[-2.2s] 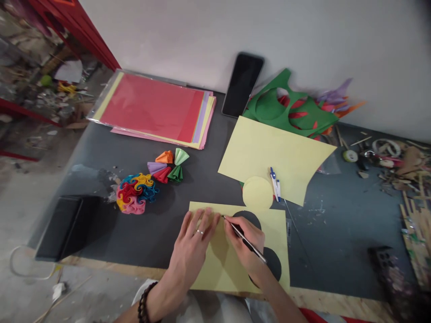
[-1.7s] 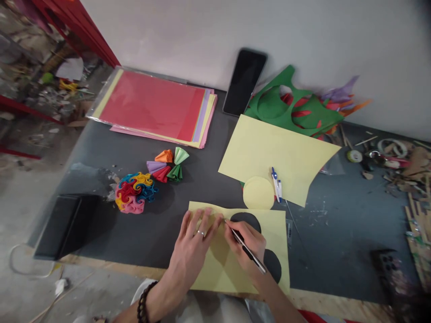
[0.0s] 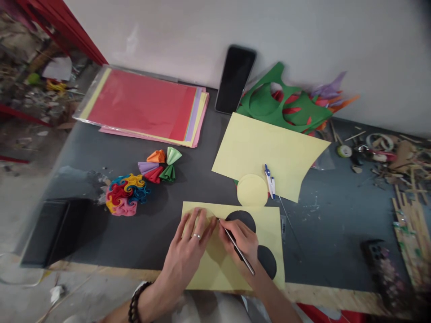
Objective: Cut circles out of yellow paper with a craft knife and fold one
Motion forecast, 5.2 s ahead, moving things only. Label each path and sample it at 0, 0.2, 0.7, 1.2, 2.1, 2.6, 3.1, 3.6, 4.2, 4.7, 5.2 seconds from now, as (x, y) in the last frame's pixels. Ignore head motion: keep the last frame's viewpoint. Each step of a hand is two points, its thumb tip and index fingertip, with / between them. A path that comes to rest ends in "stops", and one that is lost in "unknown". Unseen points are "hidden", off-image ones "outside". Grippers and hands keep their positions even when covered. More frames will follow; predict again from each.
craft knife: (237, 249) (239, 247) (239, 247) (238, 256) (235, 268) (222, 260) (225, 252) (223, 239) (224, 238) (248, 255) (245, 232)
yellow paper sheet with round holes: (230, 247) (230, 247) (230, 247) (230, 247) (230, 245) (229, 241) (229, 238) (229, 234) (229, 233) (228, 225) (230, 226)
left hand: (201, 237)/(214, 219) (199, 236)/(215, 219) (202, 237)/(216, 220) (200, 236)/(217, 220) (195, 250)/(212, 232) (197, 259)/(209, 238) (200, 260)/(212, 240) (199, 263)/(214, 240) (203, 259)/(214, 238) (203, 261)/(213, 240) (200, 252)/(214, 231)
right hand: (222, 226)/(219, 226) (223, 226)/(220, 226) (223, 226)/(220, 226) (224, 229)/(223, 237) (228, 245)/(225, 237) (217, 238)/(213, 235) (213, 230)/(214, 232) (215, 223)/(213, 223) (216, 222)/(214, 223) (232, 230)/(224, 215) (222, 231)/(223, 227)

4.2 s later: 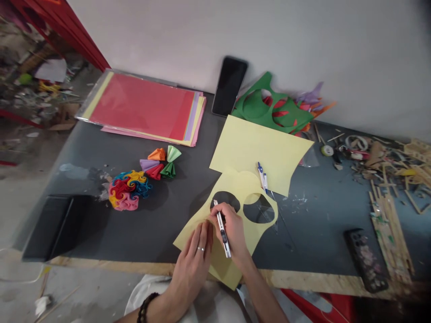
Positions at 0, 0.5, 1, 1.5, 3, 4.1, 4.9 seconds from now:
craft knife: (222, 230) (243, 240) (240, 222) (237, 222) (239, 228) (247, 240) (246, 261)
left hand: (202, 251)/(211, 231) (201, 253)/(210, 233) (199, 244)/(212, 225) (196, 243)/(210, 225) (200, 239)/(212, 224) (203, 240)/(217, 224) (209, 244)/(222, 225)
right hand: (214, 215)/(212, 216) (228, 220)/(221, 206) (219, 222)/(220, 219) (220, 220)/(217, 220) (222, 223)/(217, 222) (230, 232)/(226, 229) (230, 239)/(229, 247)

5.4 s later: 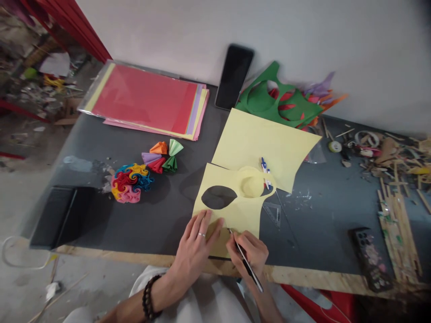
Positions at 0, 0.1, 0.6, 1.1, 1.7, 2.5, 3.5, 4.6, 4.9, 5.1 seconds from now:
craft knife: (246, 263) (245, 264) (242, 267) (242, 271) (241, 258) (240, 244) (236, 225) (254, 226) (254, 227) (257, 229)
yellow paper sheet with round holes: (230, 213) (230, 213) (230, 213) (230, 213) (230, 213) (208, 209) (191, 228) (189, 221) stops
left hand: (210, 237)/(223, 221) (211, 237)/(223, 221) (212, 241)/(226, 223) (212, 240)/(225, 223) (214, 240)/(225, 224) (208, 257)/(224, 239) (225, 253)/(227, 231) (217, 239)/(224, 222) (215, 238)/(225, 219) (215, 237)/(226, 219)

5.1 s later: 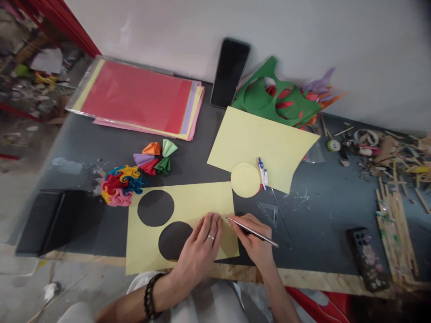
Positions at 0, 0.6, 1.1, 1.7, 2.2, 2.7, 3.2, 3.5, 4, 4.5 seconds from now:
craft knife: (253, 232) (255, 238) (259, 248) (265, 260) (258, 256) (258, 264) (252, 271) (256, 273) (250, 250) (252, 250)
left hand: (211, 240)/(222, 221) (211, 239)/(224, 222) (213, 243)/(227, 225) (216, 243)/(229, 226) (219, 246)/(231, 231) (218, 246)/(232, 230) (217, 247)/(232, 231) stops
right hand: (234, 224)/(228, 219) (236, 228)/(231, 222) (239, 233)/(235, 228) (243, 239)/(240, 232) (240, 239)/(236, 231) (240, 242)/(235, 233) (239, 243)/(236, 239) (241, 245)/(238, 242) (238, 227)/(238, 224) (250, 231)/(245, 223)

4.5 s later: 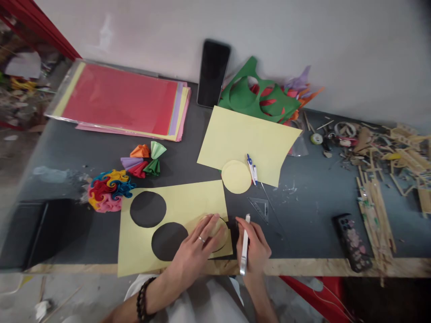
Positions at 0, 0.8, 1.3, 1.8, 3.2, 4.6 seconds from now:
craft knife: (245, 244) (251, 265) (271, 229) (270, 225) (233, 203) (232, 202)
yellow paper sheet with round holes: (174, 225) (174, 225) (193, 221) (195, 220) (187, 238) (187, 238)
yellow paper circle: (211, 235) (216, 241) (233, 211) (238, 208) (239, 181) (239, 181)
left hand: (209, 243)/(224, 228) (209, 252)/(223, 236) (198, 237)/(209, 219) (206, 244)/(219, 227) (201, 231)/(213, 212) (203, 229)/(212, 212)
right hand: (242, 226)/(237, 219) (228, 243)/(236, 246) (244, 209)/(253, 211) (247, 208)/(254, 210) (213, 203)/(214, 203) (214, 201)/(211, 202)

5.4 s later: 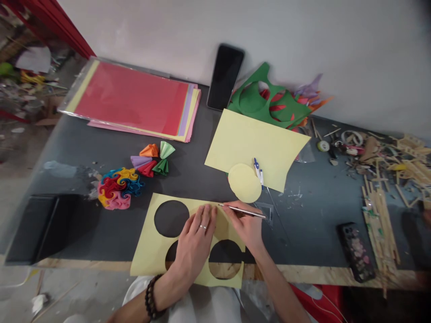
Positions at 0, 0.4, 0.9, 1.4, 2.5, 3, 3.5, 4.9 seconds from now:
craft knife: (243, 211) (246, 217) (248, 228) (250, 234) (241, 257) (233, 266) (231, 272) (244, 231)
left hand: (205, 229)/(216, 211) (207, 229)/(222, 208) (208, 228)/(220, 209) (209, 228)/(221, 210) (214, 230)/(226, 213) (212, 229)/(225, 213) (213, 230)/(225, 214) (207, 238)/(218, 220)
right hand: (226, 206)/(223, 208) (229, 211)/(227, 212) (231, 218)/(228, 218) (234, 221)/(231, 222) (233, 229)/(232, 242) (231, 237)/(229, 250) (228, 240)/(227, 250) (231, 212)/(223, 207)

